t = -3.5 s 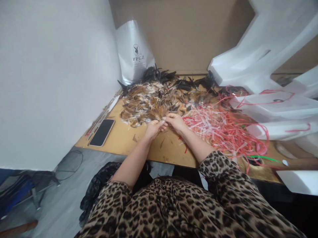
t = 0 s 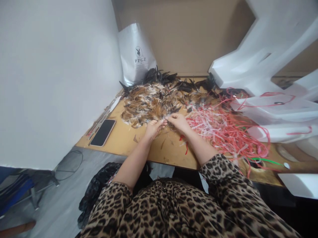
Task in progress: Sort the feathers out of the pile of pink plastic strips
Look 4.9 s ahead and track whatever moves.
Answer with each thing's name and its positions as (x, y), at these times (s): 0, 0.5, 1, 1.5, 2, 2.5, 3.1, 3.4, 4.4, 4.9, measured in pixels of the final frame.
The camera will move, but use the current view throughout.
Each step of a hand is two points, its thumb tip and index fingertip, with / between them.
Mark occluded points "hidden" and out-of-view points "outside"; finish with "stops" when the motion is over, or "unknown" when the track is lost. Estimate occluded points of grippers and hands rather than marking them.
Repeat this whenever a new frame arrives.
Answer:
bunch of brown feathers: (161, 113) (161, 114) (162, 114) (163, 115) (164, 116) (167, 115) (167, 115) (167, 115) (163, 114) (159, 114)
left hand: (165, 121)/(165, 121) (165, 121)/(166, 122) (166, 122)/(166, 125) (167, 122)/(167, 126) (168, 123)/(168, 127) (169, 125)/(168, 128) (169, 125)/(169, 129) (168, 126)/(168, 129) (166, 122)/(166, 125) (162, 121)/(163, 122)
right hand: (166, 118)/(167, 121) (166, 118)/(171, 121) (166, 119)/(168, 121) (172, 113)/(173, 115) (166, 123)/(168, 125) (166, 122)/(168, 124) (166, 122)/(170, 125) (166, 123)/(168, 126) (172, 118)/(173, 118) (194, 141)/(192, 141)

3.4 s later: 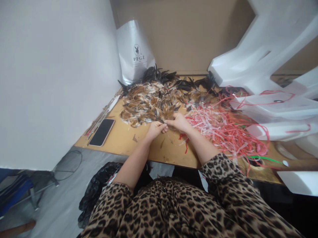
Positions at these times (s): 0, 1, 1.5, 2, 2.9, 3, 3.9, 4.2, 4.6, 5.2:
bunch of brown feathers: (166, 114) (163, 113) (158, 113) (160, 114) (162, 113) (162, 114) (164, 115) (164, 116) (165, 116) (167, 117)
short red plastic strip: hidden (181, 137) (182, 139) (182, 140) (170, 128) (169, 127) (169, 125) (168, 125) (169, 125) hidden
left hand: (167, 125)/(167, 128) (165, 122)/(165, 124) (161, 120)/(162, 121) (162, 121)/(163, 121) (162, 121)/(162, 122) (162, 121)/(163, 122) (165, 124)/(164, 125) (165, 124)/(164, 126) (167, 124)/(167, 126) (168, 128)/(167, 131)
right hand: (165, 122)/(168, 126) (172, 117)/(173, 117) (193, 140)/(192, 140) (188, 143)/(189, 146) (173, 126)/(172, 124) (172, 126)/(172, 124) (175, 123)/(173, 125) (174, 124)/(173, 125) (173, 124)/(171, 125) (171, 127)/(173, 128)

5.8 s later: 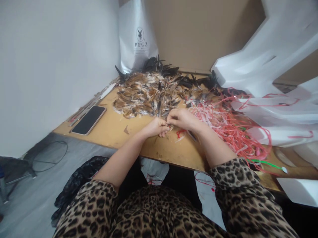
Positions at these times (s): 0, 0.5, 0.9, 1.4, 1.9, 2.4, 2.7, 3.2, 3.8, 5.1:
short red plastic strip: hidden (168, 120) (163, 115) (164, 116) (166, 116) (161, 116) hidden hidden hidden (165, 118)
left hand: (171, 129)/(167, 132) (169, 117)/(167, 122) (164, 113)/(163, 116) (166, 125)/(165, 128) (167, 116)/(165, 120) (163, 114)/(162, 118) (163, 115)/(162, 119) (165, 115)/(164, 119) (170, 127)/(167, 130) (164, 117)/(163, 119)
right hand: (168, 121)/(169, 123) (170, 118)/(171, 117) (166, 114)/(165, 117) (166, 120)/(167, 122) (168, 113)/(169, 114) (162, 113)/(163, 113) (160, 112)/(163, 116) (162, 112)/(167, 116) (167, 121)/(168, 122) (164, 115)/(168, 114)

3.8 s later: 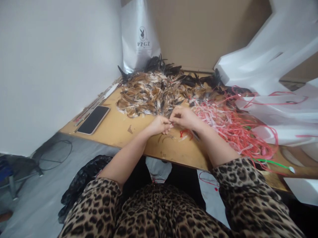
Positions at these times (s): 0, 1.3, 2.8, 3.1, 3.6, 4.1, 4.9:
left hand: (174, 127)/(171, 130) (168, 116)/(167, 118) (167, 114)/(167, 116) (167, 113)/(168, 114) (168, 115)/(168, 115) (170, 121)/(169, 119) (172, 121)/(169, 120)
right hand: (171, 120)/(172, 121) (169, 114)/(172, 113) (173, 111)/(177, 114) (171, 114)/(175, 116) (169, 116)/(170, 118) (170, 117)/(173, 120) (172, 119)/(169, 120)

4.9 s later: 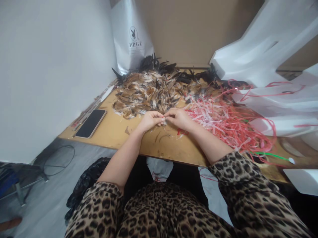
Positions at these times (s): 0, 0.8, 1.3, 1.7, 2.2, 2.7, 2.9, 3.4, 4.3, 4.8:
short red plastic strip: (164, 118) (163, 119) (163, 119) (163, 119) (163, 118) (164, 118) (164, 116) (163, 115) (159, 110) (160, 112)
left hand: (166, 119)/(164, 119) (163, 119)/(161, 118) (165, 121)/(163, 118) (164, 120)/(164, 117) (163, 120)/(166, 116) (163, 118)/(162, 117) (162, 117)/(161, 116) (161, 115)/(159, 115) (159, 113)/(159, 112) (165, 116)/(164, 113)
right hand: (166, 118)/(164, 119) (167, 120)/(166, 122) (166, 119)/(164, 120) (166, 121)/(165, 123) (165, 121)/(164, 121) (168, 119)/(167, 119) (170, 118)/(169, 118) (171, 116)/(170, 116) (169, 107)/(169, 107) (164, 112)/(168, 113)

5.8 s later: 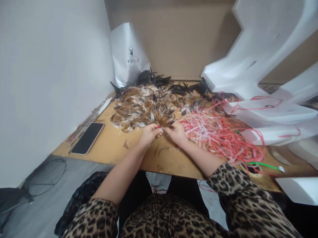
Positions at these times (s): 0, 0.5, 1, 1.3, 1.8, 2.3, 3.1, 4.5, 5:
bunch of brown feathers: (165, 120) (190, 99) (192, 100) (191, 101) hidden hidden hidden hidden hidden
short red plastic strip: (159, 127) (185, 105) hidden hidden hidden hidden hidden hidden hidden
left hand: (163, 129)/(160, 129) (160, 124)/(160, 123) (157, 122)/(158, 124) (157, 122)/(157, 123) (150, 119)/(152, 122) (147, 119)/(150, 123) (157, 124)/(157, 125) (158, 125)/(157, 125) (153, 123)/(153, 123)
right hand: (162, 128)/(162, 127) (187, 103)/(190, 108) (192, 105)/(195, 107) (193, 106)/(195, 105) (179, 103)/(180, 105) (157, 125)/(160, 127) (158, 120)/(160, 122) (157, 122)/(158, 123) (157, 120)/(157, 120)

